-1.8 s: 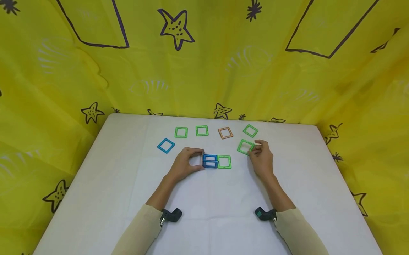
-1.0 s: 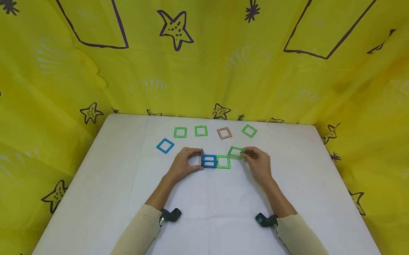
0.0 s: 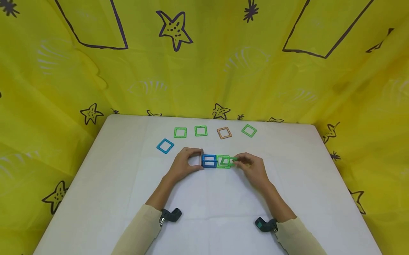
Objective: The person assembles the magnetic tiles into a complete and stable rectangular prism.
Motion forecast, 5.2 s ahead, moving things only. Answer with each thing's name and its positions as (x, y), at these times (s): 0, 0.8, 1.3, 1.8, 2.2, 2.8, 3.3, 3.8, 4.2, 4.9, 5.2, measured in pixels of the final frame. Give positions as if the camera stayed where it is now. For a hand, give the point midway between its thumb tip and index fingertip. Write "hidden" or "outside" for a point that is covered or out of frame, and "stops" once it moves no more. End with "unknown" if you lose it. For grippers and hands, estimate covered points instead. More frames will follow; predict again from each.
green square magnetic tile: (227, 161) (225, 164) (224, 163) (223, 164) (224, 164) (222, 166) (219, 170) (212, 175) (207, 177) stops
right hand: (237, 161) (235, 164) (234, 164) (233, 164) (234, 165) (232, 169) (227, 177) (217, 183) (212, 185) (210, 185) (212, 183)

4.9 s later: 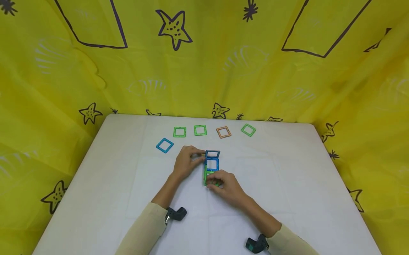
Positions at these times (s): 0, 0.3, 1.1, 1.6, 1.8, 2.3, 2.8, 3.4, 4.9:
orange and blue square magnetic tile: (224, 132) (224, 132) (224, 132) (224, 132) (223, 132) (224, 135) (226, 146) (227, 150) (231, 150)
right hand: (209, 184) (212, 182) (235, 157) (234, 144) (231, 142) (226, 146) (229, 149) (227, 148) (234, 152)

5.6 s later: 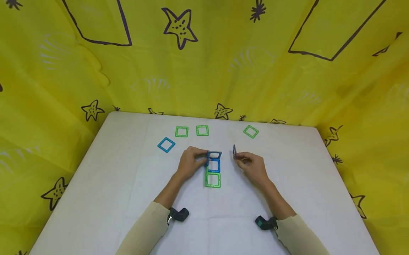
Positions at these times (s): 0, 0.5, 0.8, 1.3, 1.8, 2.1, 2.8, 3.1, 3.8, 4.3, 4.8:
orange and blue square magnetic tile: (235, 152) (232, 158) (230, 161) (224, 163) stops
right hand: (239, 160) (235, 165) (233, 168) (227, 171) (226, 170) stops

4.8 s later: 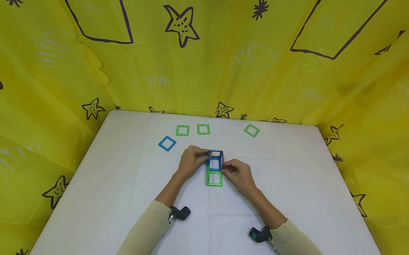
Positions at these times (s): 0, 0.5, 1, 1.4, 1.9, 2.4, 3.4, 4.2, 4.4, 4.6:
green square magnetic tile: (252, 130) (252, 130) (252, 130) (252, 130) (252, 130) (252, 130) (248, 142) (244, 150) (242, 150) (240, 151)
right hand: (225, 168) (226, 168) (235, 162) (242, 153) (246, 145) (249, 139) (247, 146) (245, 153) (244, 154) (243, 155)

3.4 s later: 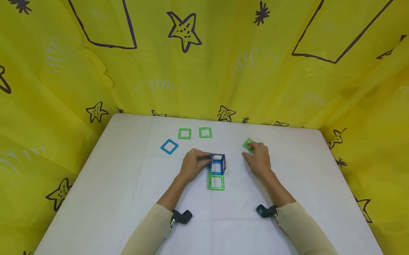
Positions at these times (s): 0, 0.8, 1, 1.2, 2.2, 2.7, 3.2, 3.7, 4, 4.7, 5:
green square magnetic tile: (250, 145) (246, 153) (244, 153) (242, 154) (244, 164) (237, 173) (230, 177) (227, 179) stops
right hand: (249, 149) (247, 156) (246, 157) (245, 159) (246, 172) (240, 182) (233, 186) (230, 188) stops

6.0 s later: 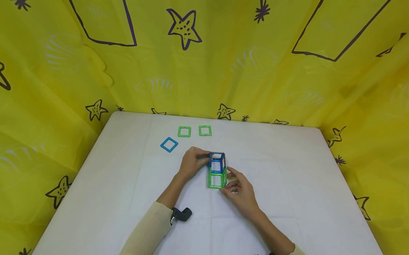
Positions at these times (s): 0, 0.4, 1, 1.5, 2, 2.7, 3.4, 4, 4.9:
green square magnetic tile: (209, 178) (209, 178) (209, 178) (209, 178) (209, 178) (209, 178) (209, 176) (209, 175) (212, 165)
orange and blue square magnetic tile: (224, 162) (225, 162) (224, 163) (225, 163) (225, 163) (225, 164) (230, 168) (231, 169) (232, 174)
green square magnetic tile: (225, 178) (225, 178) (225, 178) (225, 178) (225, 178) (225, 179) (222, 183) (221, 183) (216, 180)
right hand: (227, 180) (226, 180) (226, 181) (230, 183) (233, 162) (228, 158) (235, 163) (232, 161) (236, 167)

